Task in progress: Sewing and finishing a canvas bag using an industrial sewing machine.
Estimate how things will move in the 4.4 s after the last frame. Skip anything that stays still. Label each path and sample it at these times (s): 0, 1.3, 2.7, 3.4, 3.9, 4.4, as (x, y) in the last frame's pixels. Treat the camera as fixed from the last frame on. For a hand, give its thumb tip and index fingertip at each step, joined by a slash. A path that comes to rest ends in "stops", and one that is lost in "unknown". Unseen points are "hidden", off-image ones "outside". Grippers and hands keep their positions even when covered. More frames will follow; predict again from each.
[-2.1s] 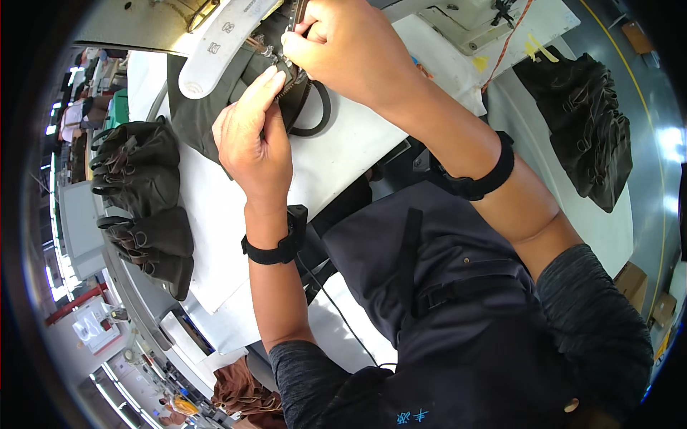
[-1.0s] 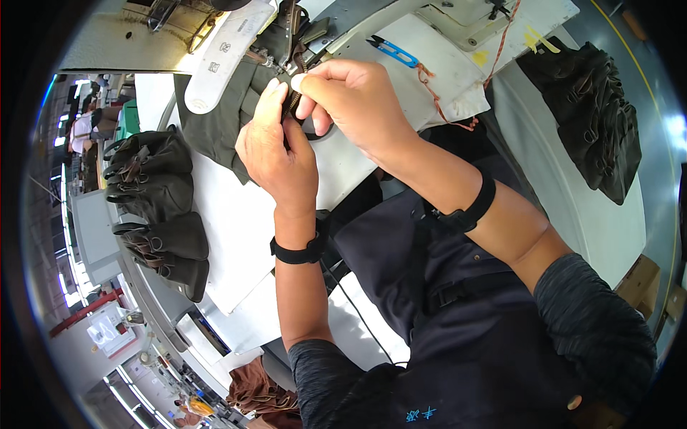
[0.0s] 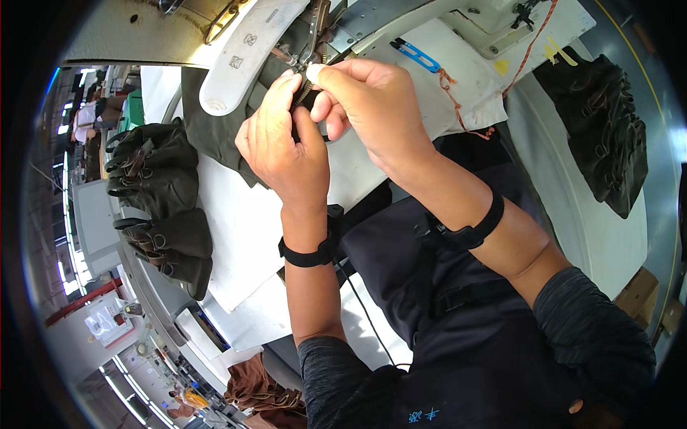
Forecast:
left hand: (297, 103)/(299, 77) (303, 93)/(302, 83) (301, 93)/(305, 77) (299, 91)/(301, 82) (296, 87)/(299, 78) (296, 86)/(297, 77)
right hand: (321, 71)/(315, 90) (349, 32)/(352, 29) (309, 41)/(340, 53) (309, 34)/(333, 50) (311, 43)/(330, 61) (308, 43)/(323, 58)

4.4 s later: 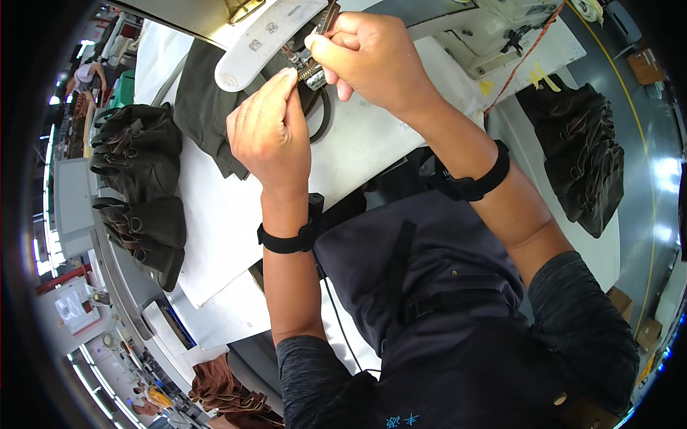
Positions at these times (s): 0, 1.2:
left hand: (293, 84)/(295, 76) (289, 91)/(285, 64)
right hand: (312, 45)/(323, 61) (320, 32)/(326, 51)

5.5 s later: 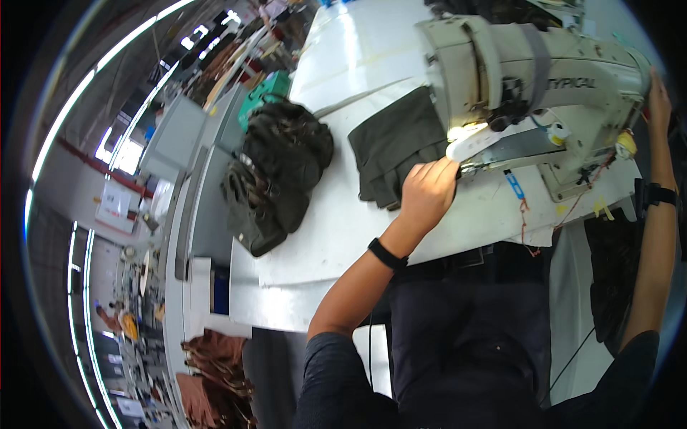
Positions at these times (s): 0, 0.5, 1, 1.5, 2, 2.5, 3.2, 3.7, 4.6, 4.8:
olive green canvas bag with zipper and handles: (399, 145) (415, 166) (411, 182) (424, 222) (445, 242) (442, 240) (443, 239) (444, 238) stops
left hand: (456, 174)/(464, 161) (446, 133)/(455, 119) (449, 143)/(451, 135) (450, 165)/(449, 158) (450, 169)/(450, 160) (448, 159)/(450, 162) stops

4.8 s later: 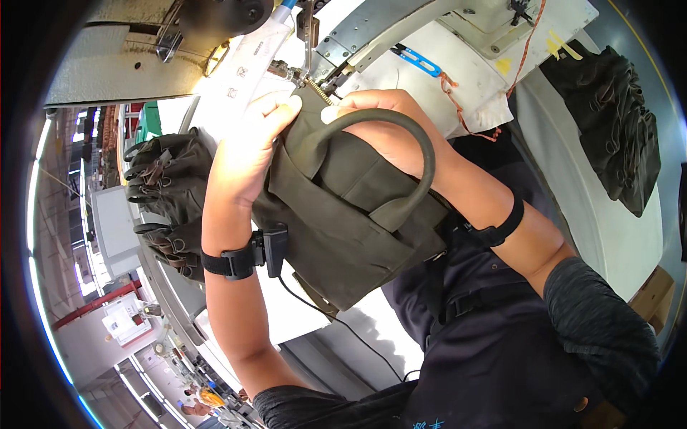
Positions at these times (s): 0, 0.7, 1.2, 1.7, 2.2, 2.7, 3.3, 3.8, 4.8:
olive green canvas bag with zipper and handles: (349, 198) (349, 197) (348, 196) (346, 192) (340, 197) (344, 201) (343, 196) (340, 196) (345, 177)
left hand: (294, 99)/(301, 104) (301, 97)/(305, 106) (296, 98)/(298, 104) (292, 97)/(298, 104) (287, 93)/(298, 102) (305, 97)/(301, 108) (296, 99)/(305, 97) (295, 90)/(302, 90) (291, 66)/(302, 64)
right hand: (334, 120)/(336, 126) (335, 96)/(342, 119) (340, 113)/(341, 115) (352, 129)/(355, 130) (313, 100)/(315, 116) (335, 115)/(325, 117) (352, 138)/(363, 150) (356, 140)/(368, 149) (368, 108)/(389, 128)

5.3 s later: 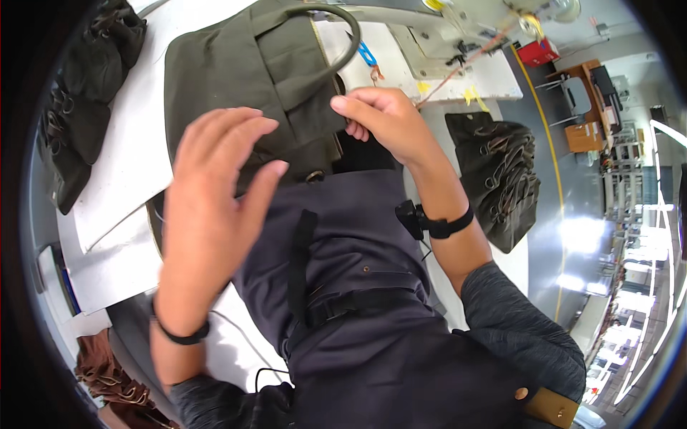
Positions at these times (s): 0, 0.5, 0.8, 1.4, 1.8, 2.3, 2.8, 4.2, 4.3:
olive green canvas bag with zipper and handles: (258, 91) (266, 91) (274, 85) (274, 86) (278, 127) (301, 63) (278, 49) (282, 40) (280, 42)
left hand: (270, 164)/(268, 118) (304, 128)/(315, 123) (303, 129)/(315, 125) (313, 139)/(325, 132) (339, 64)/(360, 38) (294, 116)/(289, 62) (348, 141)/(305, 69) (319, 83)/(295, 18) (318, 82)/(295, 16)
right hand: (337, 102)/(339, 117) (320, 100)/(315, 121) (318, 109)/(313, 137) (321, 117)/(317, 141) (312, 116)/(319, 144) (322, 112)/(331, 147) (327, 122)/(338, 154) (312, 60)/(317, 91) (312, 57)/(316, 88)

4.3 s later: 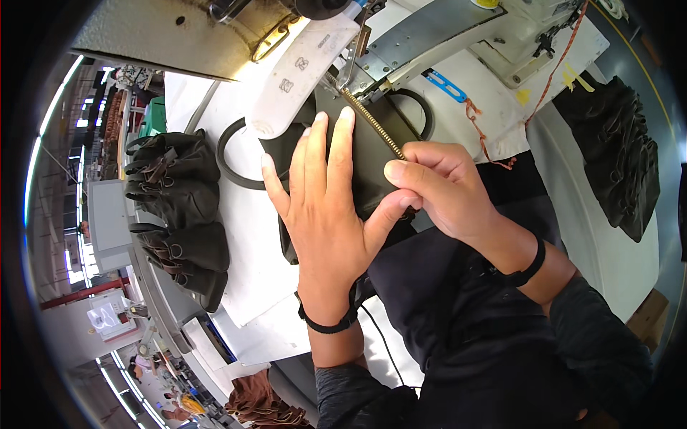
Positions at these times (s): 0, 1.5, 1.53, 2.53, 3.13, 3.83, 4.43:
olive green canvas bag with zipper and handles: (349, 161) (285, 144) (285, 139) (289, 143) (279, 142) (293, 140) (284, 144)
left hand: (413, 190)/(344, 116) (369, 140)/(338, 113) (366, 139)/(336, 113) (348, 128)/(345, 117) (331, 112)/(331, 101) (331, 110)/(329, 101) (327, 106)/(328, 97)
right hand: (393, 166)/(414, 194) (362, 94)/(366, 123) (362, 93)/(362, 124) (356, 109)/(354, 132) (349, 101)/(344, 123) (350, 76)/(354, 87) (350, 80)/(354, 91)

